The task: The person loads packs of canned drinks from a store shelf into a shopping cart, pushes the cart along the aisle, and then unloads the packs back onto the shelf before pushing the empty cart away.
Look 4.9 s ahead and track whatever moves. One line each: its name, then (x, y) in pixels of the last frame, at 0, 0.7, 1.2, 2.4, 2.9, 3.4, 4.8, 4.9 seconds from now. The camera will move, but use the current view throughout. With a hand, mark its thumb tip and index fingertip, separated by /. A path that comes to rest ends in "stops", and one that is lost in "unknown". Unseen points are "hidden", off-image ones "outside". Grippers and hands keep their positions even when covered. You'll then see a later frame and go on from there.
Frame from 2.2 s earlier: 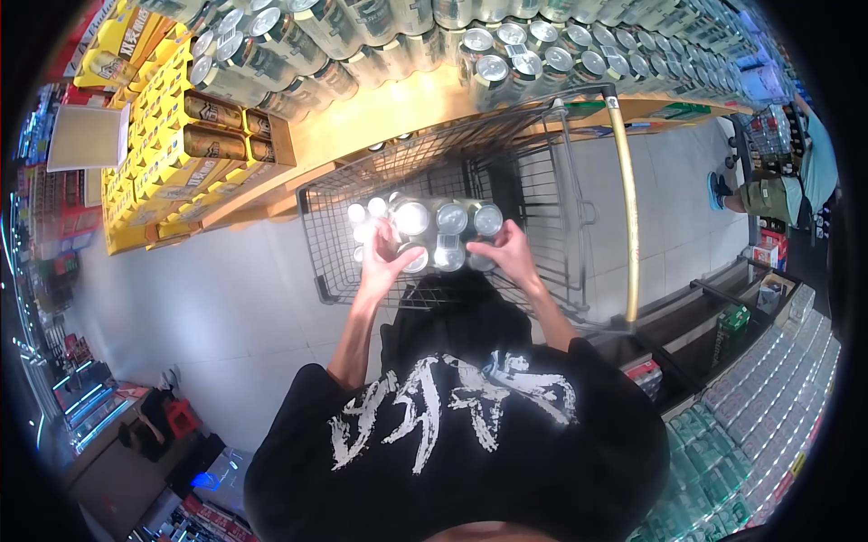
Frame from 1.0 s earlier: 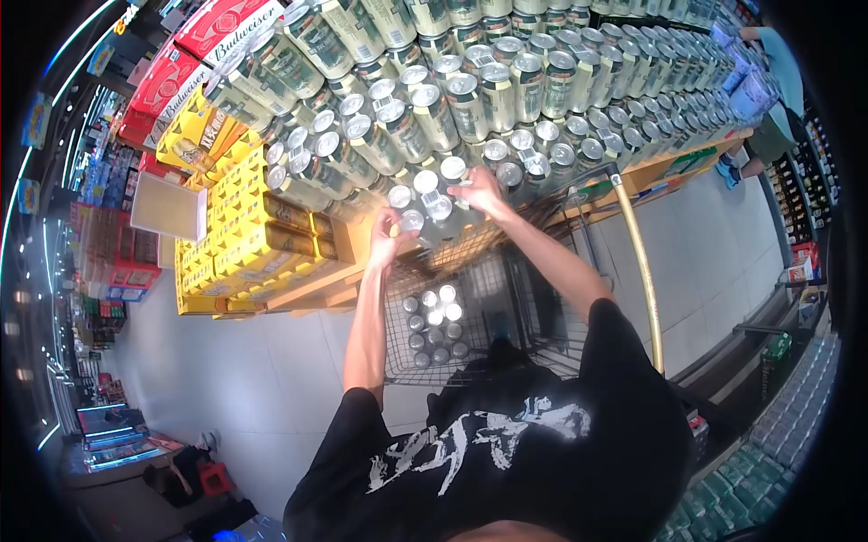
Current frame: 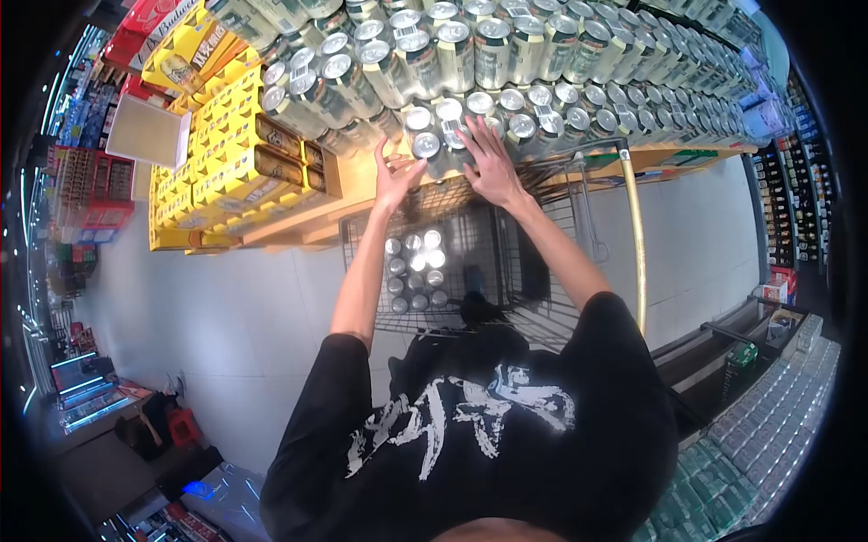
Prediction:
wire shopping cart with yellow handle: (475, 244) (464, 267) (455, 276) (442, 272) (443, 270) (442, 276) (465, 264) (465, 264)
left hand: (425, 166)/(388, 141) (377, 330)/(377, 326) (365, 333)/(366, 328) (359, 329)/(360, 326) (363, 335)/(361, 328) (357, 336)/(356, 331) (374, 270)/(365, 256) (374, 268)/(360, 252)
right hand: (470, 165)/(460, 134) (642, 264)/(647, 275) (622, 312)/(625, 320) (613, 297)/(619, 294) (615, 292)/(625, 289) (605, 298)/(619, 300) (430, 275)/(433, 274) (427, 273)/(429, 269)

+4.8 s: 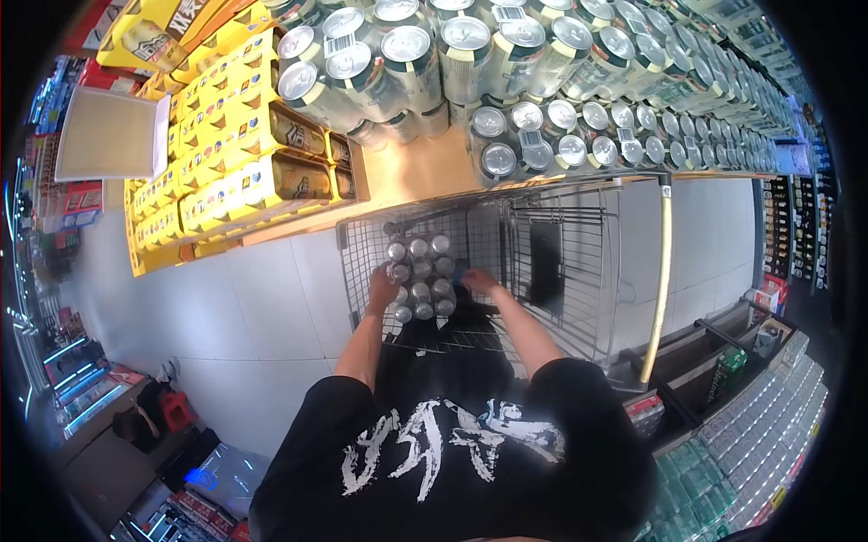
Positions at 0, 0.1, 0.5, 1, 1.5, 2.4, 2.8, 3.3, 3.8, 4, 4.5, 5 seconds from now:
six-pack of silver-green cans: (420, 257) (420, 257) (420, 257) (433, 257) (457, 301) (402, 208) (409, 181) (409, 167) (409, 163) (406, 159) (404, 146) (414, 155)
left hand: (400, 276)/(389, 259) (397, 272)/(381, 253) (406, 264)/(387, 253) (418, 276)/(399, 271) (433, 321)/(414, 310) (380, 249)/(359, 251) (388, 219)/(368, 221) (389, 200)/(369, 215) (396, 231)/(373, 218) (389, 225)/(371, 212) (387, 218)/(388, 225) (396, 319)/(389, 311)
right hand: (460, 280)/(461, 278) (457, 278)/(457, 271) (433, 261)/(450, 238) (446, 270)/(471, 243) (474, 323)/(506, 295) (425, 259)/(442, 197) (431, 216)/(443, 158) (434, 182)/(444, 146) (421, 224)/(411, 194) (417, 214)/(409, 185) (402, 205)/(402, 184) (456, 321)/(459, 314)

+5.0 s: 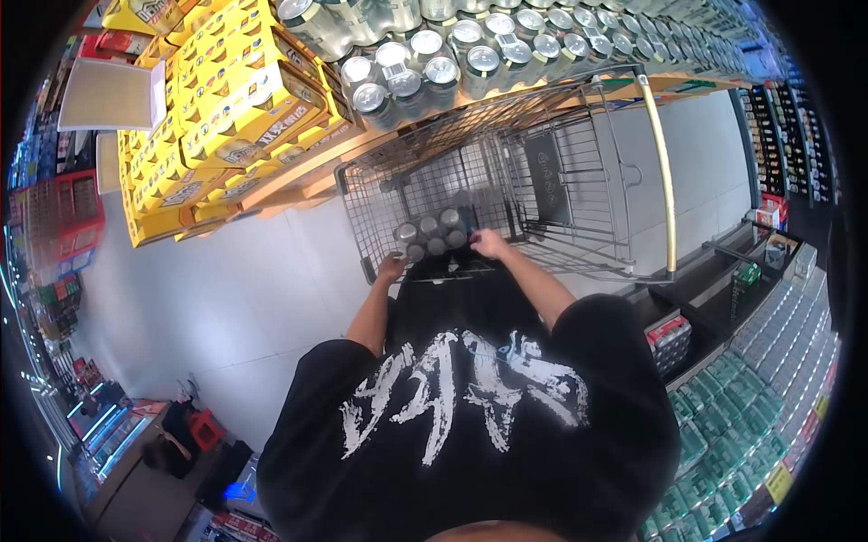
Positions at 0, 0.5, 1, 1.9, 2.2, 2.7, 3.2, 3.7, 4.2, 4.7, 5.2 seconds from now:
six-pack of silver-green cans: (433, 236) (433, 236) (429, 227) (461, 216) (476, 203) (428, 98) (384, 44) (369, 35) (386, 46) stops
left hand: (409, 258)/(400, 254) (420, 248)/(407, 237) (418, 234)/(408, 238) (437, 233)/(427, 233) (444, 246)/(433, 239) (361, 128)/(349, 130) (336, 68)/(322, 56) (354, 86)/(321, 87) (383, 181)/(359, 157) (398, 266)/(400, 255) (440, 279)/(432, 266)
right hand: (470, 247)/(471, 241) (455, 239)/(462, 227) (442, 211)/(453, 210) (476, 219)/(495, 199) (503, 234)/(533, 188) (477, 90)/(492, 45) (415, 9)/outside outside (518, 98)/(538, 79) (661, 256)/(685, 262) (668, 236)/(671, 236)

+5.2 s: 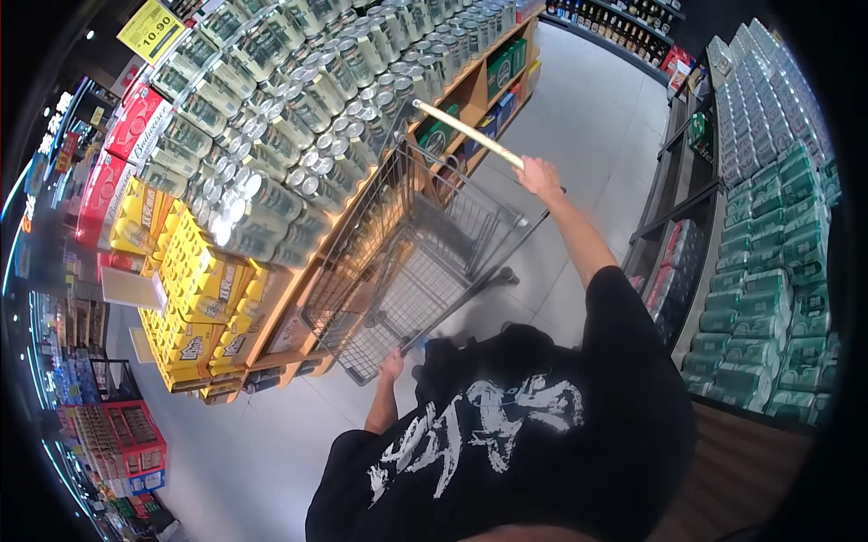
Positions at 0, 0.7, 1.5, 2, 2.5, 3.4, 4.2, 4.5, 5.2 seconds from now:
wire shopping cart with yellow handle: (420, 257) (479, 263) (524, 243) (544, 213) (554, 199) (602, 192) (612, 198) (613, 206) (615, 220)
left hand: (405, 352)/(398, 348) (464, 357)/(441, 340) (484, 322)/(478, 307) (463, 262)/(459, 259) (474, 219)/(463, 209) (541, 153)/(532, 152) (574, 135)/(567, 134) (575, 146)/(572, 134) (593, 156)/(598, 149)
right hand: (517, 170)/(525, 167) (604, 216)/(611, 215) (668, 252)/(672, 252) (672, 261)/(677, 262) (662, 270)/(668, 276) (654, 268)/(646, 276) (638, 251)/(627, 253) (629, 252)/(619, 255) (618, 253)/(606, 254)

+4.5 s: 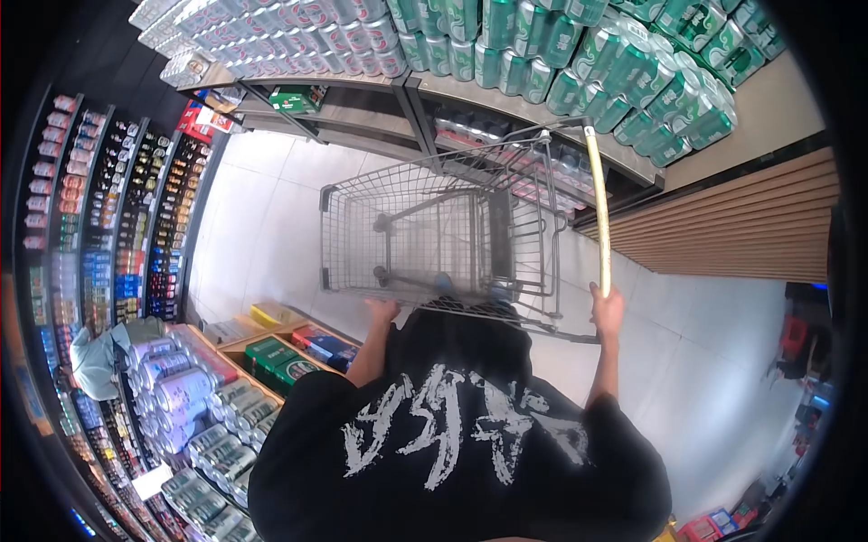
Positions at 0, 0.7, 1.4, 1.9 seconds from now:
wire shopping cart with yellow handle: (450, 233) (467, 230) (495, 227) (512, 239)
left hand: (392, 295)/(370, 295) (399, 271)/(382, 260) (427, 252)/(416, 237) (201, 409)/(200, 382)
right hand: (594, 284)/(596, 295) (599, 302)/(600, 314) (606, 338)/(603, 347) (617, 344)/(614, 355)

